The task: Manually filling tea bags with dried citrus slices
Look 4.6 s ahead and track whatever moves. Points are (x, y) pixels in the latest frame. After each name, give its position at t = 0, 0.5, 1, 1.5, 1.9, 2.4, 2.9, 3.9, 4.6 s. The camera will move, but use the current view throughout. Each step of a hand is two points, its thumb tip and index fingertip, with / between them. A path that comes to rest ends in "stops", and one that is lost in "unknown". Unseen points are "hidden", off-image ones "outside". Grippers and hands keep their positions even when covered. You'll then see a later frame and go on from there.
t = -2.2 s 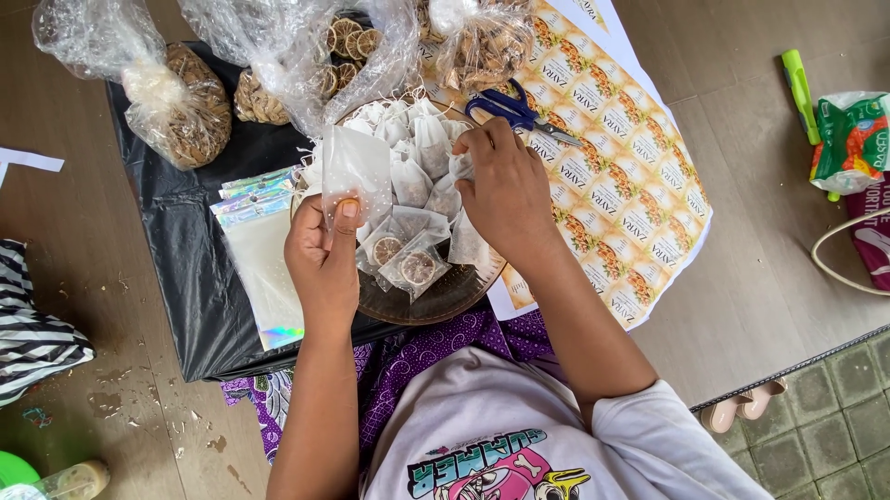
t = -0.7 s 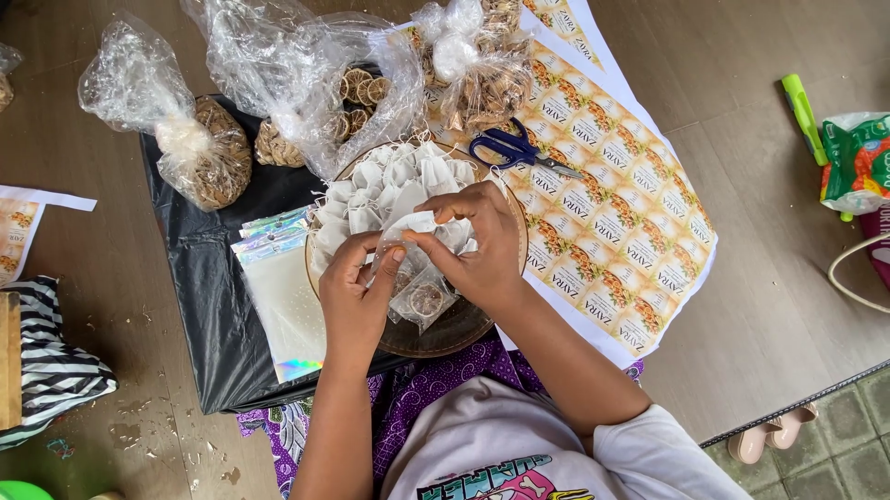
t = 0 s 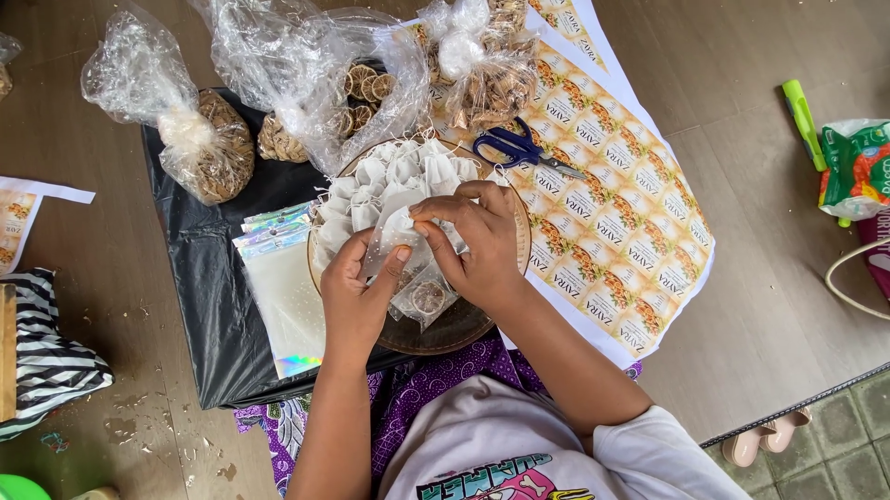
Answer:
white tea bag: (400, 228) (397, 228) (396, 228) (394, 228) (393, 237) (385, 251) (384, 252) (392, 239) (390, 241)
left hand: (405, 247)/(400, 233) (402, 241)/(393, 226) (396, 243)/(381, 215) (397, 244)/(381, 216) (402, 244)/(382, 214) (403, 248)/(394, 227) (398, 245)/(395, 232) (405, 249)/(391, 220) (402, 253)/(391, 222)
right hand: (423, 217)/(418, 216) (428, 208)/(407, 210) (426, 215)/(424, 210) (408, 232)/(395, 209) (393, 243)/(396, 219) (398, 246)/(405, 236) (406, 236)/(416, 237) (407, 164)/(398, 122) (363, 93)/(344, 74)

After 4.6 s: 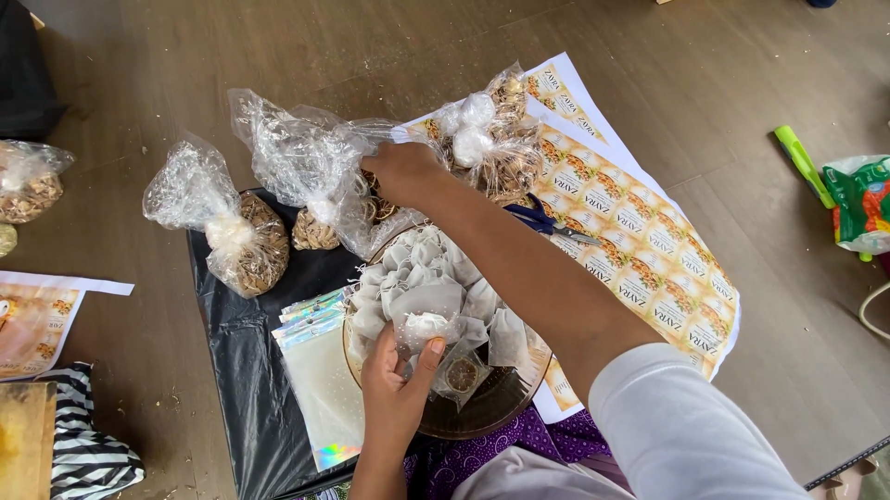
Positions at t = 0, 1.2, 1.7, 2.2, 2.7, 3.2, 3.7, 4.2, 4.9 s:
dried citrus slice: hidden (429, 296) (437, 305) (436, 318) (429, 321) (434, 329) (428, 319) stops
left hand: (437, 342)/(423, 310) (427, 334)/(416, 314) (439, 334)/(424, 310) (434, 335)/(420, 309) (438, 335)/(416, 296) (413, 330)/(412, 294) (425, 335)/(404, 291) (430, 330)/(410, 291) (427, 336)/(403, 297)
right hand: (386, 185)/(367, 169) (443, 298)/(443, 274) (448, 300)/(450, 283) (449, 304)/(438, 297) (431, 319)/(431, 303) (430, 312)/(431, 312) (425, 318)/(425, 302) (427, 314)/(429, 303) (430, 313)/(431, 304)

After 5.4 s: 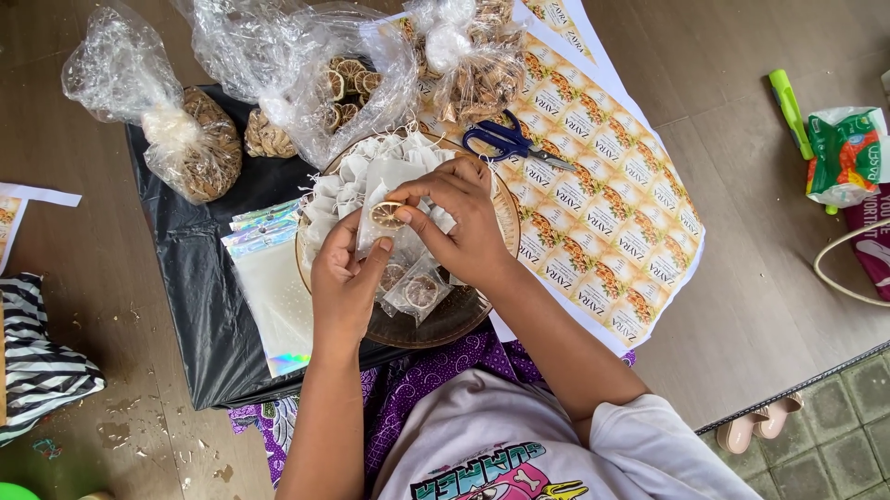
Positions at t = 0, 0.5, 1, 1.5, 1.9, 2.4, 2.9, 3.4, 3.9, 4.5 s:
small clear plastic pouch: (382, 211) (381, 216) (377, 220) (386, 211) (392, 218) (382, 218) (401, 222) (393, 204) stops
white tea bag: (378, 226) (381, 230) (378, 230) (386, 222) (392, 229) (382, 229) (396, 236) (385, 217) (389, 220) (390, 222)
dried citrus slice: (388, 214) (386, 222) (382, 223) (391, 213) (393, 225) (386, 223) (402, 243) (398, 227) stops
left hand: (385, 235)/(373, 202) (386, 235)/(365, 194) (372, 234)/(356, 193) (375, 236)/(361, 198) (363, 230)/(362, 196) (378, 241)/(362, 199) (403, 253)/(384, 216) (383, 230)/(384, 198) (382, 234)/(383, 207) (374, 224)/(379, 204)
right hand: (396, 205)/(392, 196) (402, 198)/(387, 203) (395, 204)/(388, 199) (405, 199)/(403, 189) (396, 203)/(388, 203) (380, 225)/(372, 197) (410, 230)/(399, 210) (406, 215)/(388, 201) (404, 223)/(387, 204) (391, 229)/(383, 200)

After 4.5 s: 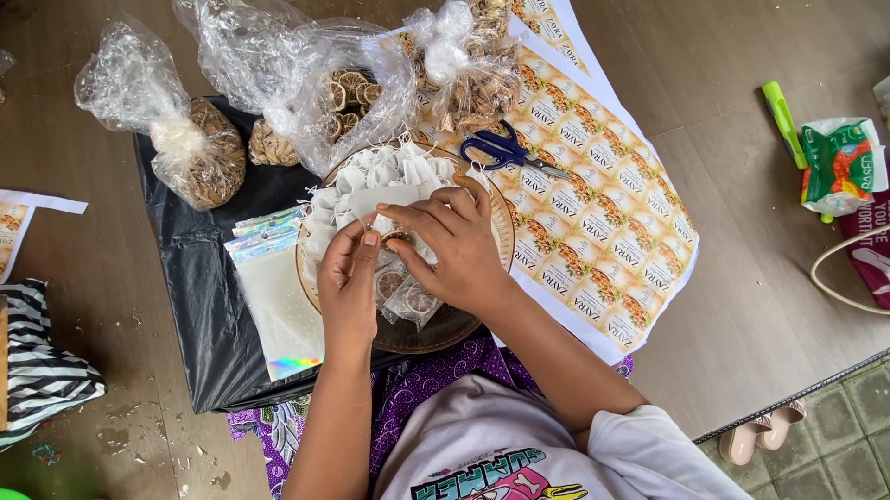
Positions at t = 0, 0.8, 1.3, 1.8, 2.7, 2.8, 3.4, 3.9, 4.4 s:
small clear plastic pouch: (388, 218) (391, 223) (390, 223) (394, 231) (398, 245) (399, 243) (419, 275) (424, 279) (421, 269)
white tea bag: (388, 231) (389, 236) (389, 235) (394, 242) (402, 255) (403, 254) (420, 279) (426, 282) (418, 279)
dried citrus slice: (396, 242) (394, 243) (393, 244) (400, 251) (404, 258) (404, 257) (420, 282) (426, 285) (417, 283)
left hand: (372, 232)/(377, 213) (369, 233)/(374, 207) (370, 233)/(376, 212) (375, 235)/(382, 208) (376, 239)/(377, 229) (378, 237)/(379, 227) (405, 248)/(408, 254) (410, 252)/(415, 252) (401, 246)/(409, 253)
right hand: (389, 237)/(381, 208) (402, 233)/(401, 222) (403, 234)/(400, 225) (391, 243)/(391, 223) (402, 233)/(400, 203) (403, 232)/(403, 200) (403, 233)/(407, 236) (416, 217)/(413, 240) (398, 236)/(399, 219)

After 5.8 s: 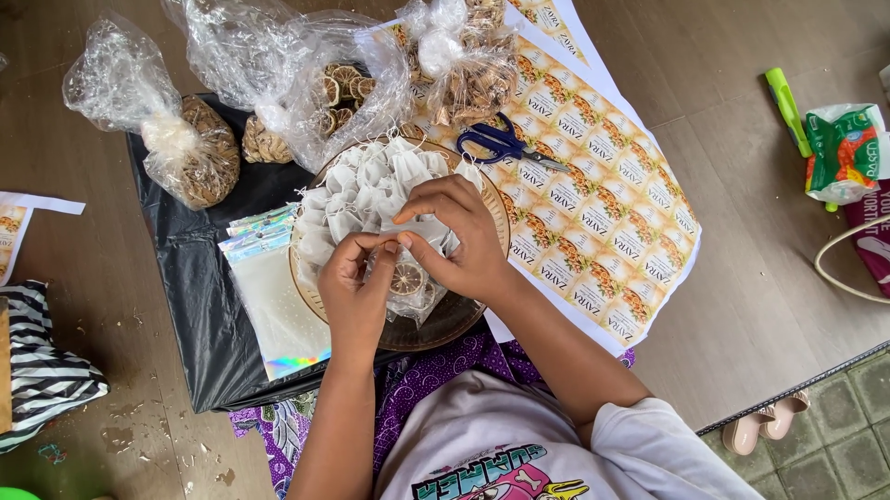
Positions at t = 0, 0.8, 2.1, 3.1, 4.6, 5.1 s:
small clear plastic pouch: (410, 268) (416, 274) (390, 255) (403, 244) (404, 244) (374, 250)
white tea bag: (407, 275) (416, 278) (390, 263) (404, 248) (405, 250) (386, 257)
dried citrus slice: (405, 278) (414, 280) (390, 267) (406, 251) (405, 253) (395, 261)
left hand: (391, 241)/(399, 243) (402, 240)/(407, 244) (361, 240)/(362, 234) (375, 234)/(378, 225) (368, 235)/(372, 222) (364, 253)/(363, 236)
right hand: (396, 231)/(397, 219) (410, 215)/(410, 225) (482, 175)/(470, 178) (400, 220)/(397, 218) (402, 218)/(400, 205) (387, 247)/(382, 240)

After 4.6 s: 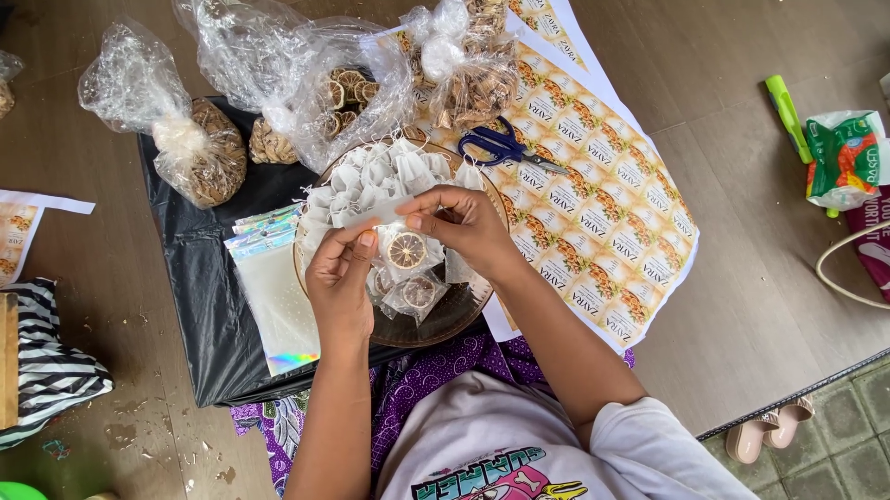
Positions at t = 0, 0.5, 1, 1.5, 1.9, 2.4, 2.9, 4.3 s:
small clear plastic pouch: (405, 242) (375, 247) (399, 238) (398, 243) (399, 245) (404, 236) (404, 244) (405, 267)
white tea bag: (406, 247) (388, 255) (402, 244) (400, 247) (402, 252) (406, 243) (405, 249) (405, 269)
dried citrus slice: (406, 250) (396, 259) (403, 245) (401, 250) (402, 255) (408, 246) (404, 252) (405, 271)
left hand: (371, 233)/(374, 220) (366, 251)/(365, 235) (369, 233)/(368, 222) (363, 235)/(363, 222) (366, 236)/(349, 213) (384, 240)/(379, 218) (375, 233)/(373, 227) (359, 248)/(372, 258)
right hand: (403, 216)/(401, 204) (389, 244)/(383, 237) (409, 220)/(405, 207) (412, 221)/(408, 206) (412, 221)/(409, 208) (414, 216)/(417, 186) (407, 221)/(402, 189) (422, 230)/(426, 239)

